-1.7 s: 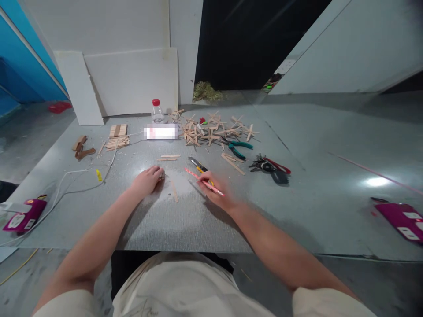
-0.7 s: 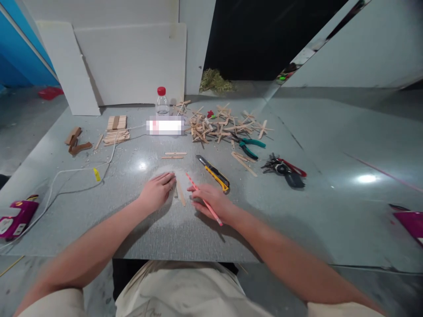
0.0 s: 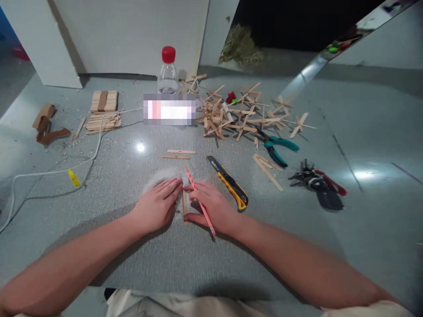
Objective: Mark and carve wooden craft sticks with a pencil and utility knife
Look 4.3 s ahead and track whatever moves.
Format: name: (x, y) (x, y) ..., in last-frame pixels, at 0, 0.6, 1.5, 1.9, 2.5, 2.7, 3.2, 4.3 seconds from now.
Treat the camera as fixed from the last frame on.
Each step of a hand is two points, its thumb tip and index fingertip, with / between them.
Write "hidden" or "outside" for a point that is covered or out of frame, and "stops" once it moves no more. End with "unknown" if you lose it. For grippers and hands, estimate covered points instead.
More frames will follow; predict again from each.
pink pencil: (200, 203) (202, 207) (202, 206) (202, 205) (208, 209) (206, 209) (207, 209) (221, 203)
left hand: (172, 203)/(185, 188) (174, 210)/(188, 192) (186, 216)/(188, 193) stops
right hand: (183, 220)/(189, 205) (187, 232)/(189, 208) (186, 226)/(189, 207) (187, 226)/(189, 207) (194, 208)/(191, 204) (193, 209)/(191, 206) (195, 205)/(191, 205) (205, 198)/(197, 198)

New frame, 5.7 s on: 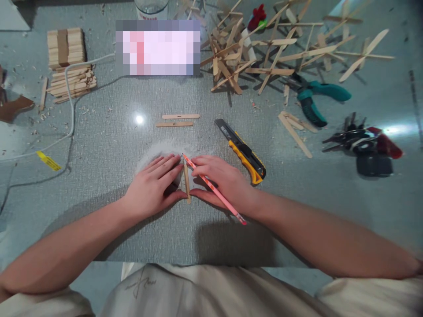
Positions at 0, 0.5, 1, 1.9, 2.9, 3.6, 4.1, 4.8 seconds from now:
pink pencil: (214, 189) (213, 189) (239, 182) (225, 192) (232, 186) (248, 193) (245, 191) (245, 190)
right hand: (189, 193)/(189, 181) (189, 193)/(188, 182) (212, 174)/(198, 172) (201, 183)/(191, 182) (211, 182)/(192, 176) (198, 186)/(209, 191) stops

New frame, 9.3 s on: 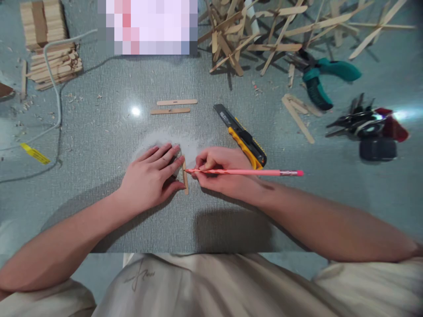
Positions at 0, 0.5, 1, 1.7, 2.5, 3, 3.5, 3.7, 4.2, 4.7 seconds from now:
pink pencil: (245, 172) (248, 170) (239, 191) (264, 201) (232, 189) (220, 184) (221, 182) (222, 185) (217, 182) (218, 181)
wooden craft stick: (185, 176) (185, 176) (185, 175) (191, 174) (195, 177) (195, 180) (186, 180) (186, 174) stops
clear plastic set square: (179, 175) (179, 175) (178, 175) (175, 179) (186, 181) (196, 183) (192, 179) stops
left hand: (184, 184)/(183, 159) (185, 185)/(184, 159) (184, 188)/(182, 159) (179, 194)/(172, 173) (197, 203)/(182, 167) (200, 197)/(192, 166) (189, 194)/(189, 170) (185, 191)/(184, 178) (182, 185)/(184, 177) (183, 186)/(185, 177)
right hand: (195, 172)/(209, 178) (196, 170)/(205, 174) (204, 168)/(194, 174) (209, 179)/(191, 184) unknown

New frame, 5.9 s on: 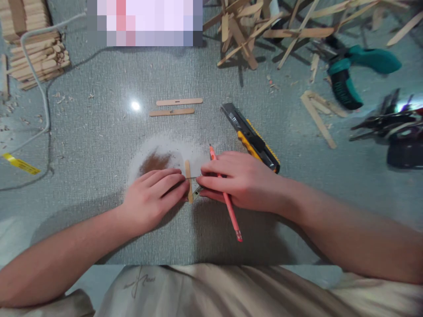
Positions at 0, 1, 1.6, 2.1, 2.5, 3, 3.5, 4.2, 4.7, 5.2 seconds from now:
pink pencil: (225, 193) (288, 202) (274, 173) (272, 177) (270, 177) (269, 176) (267, 176) (273, 175) stops
right hand: (200, 189)/(202, 185) (237, 182)/(204, 177) (204, 178)/(213, 183) (204, 178)/(214, 184) (203, 178)/(214, 184) (202, 179)/(214, 185) (202, 179)/(213, 185) (203, 177)/(215, 182) stops

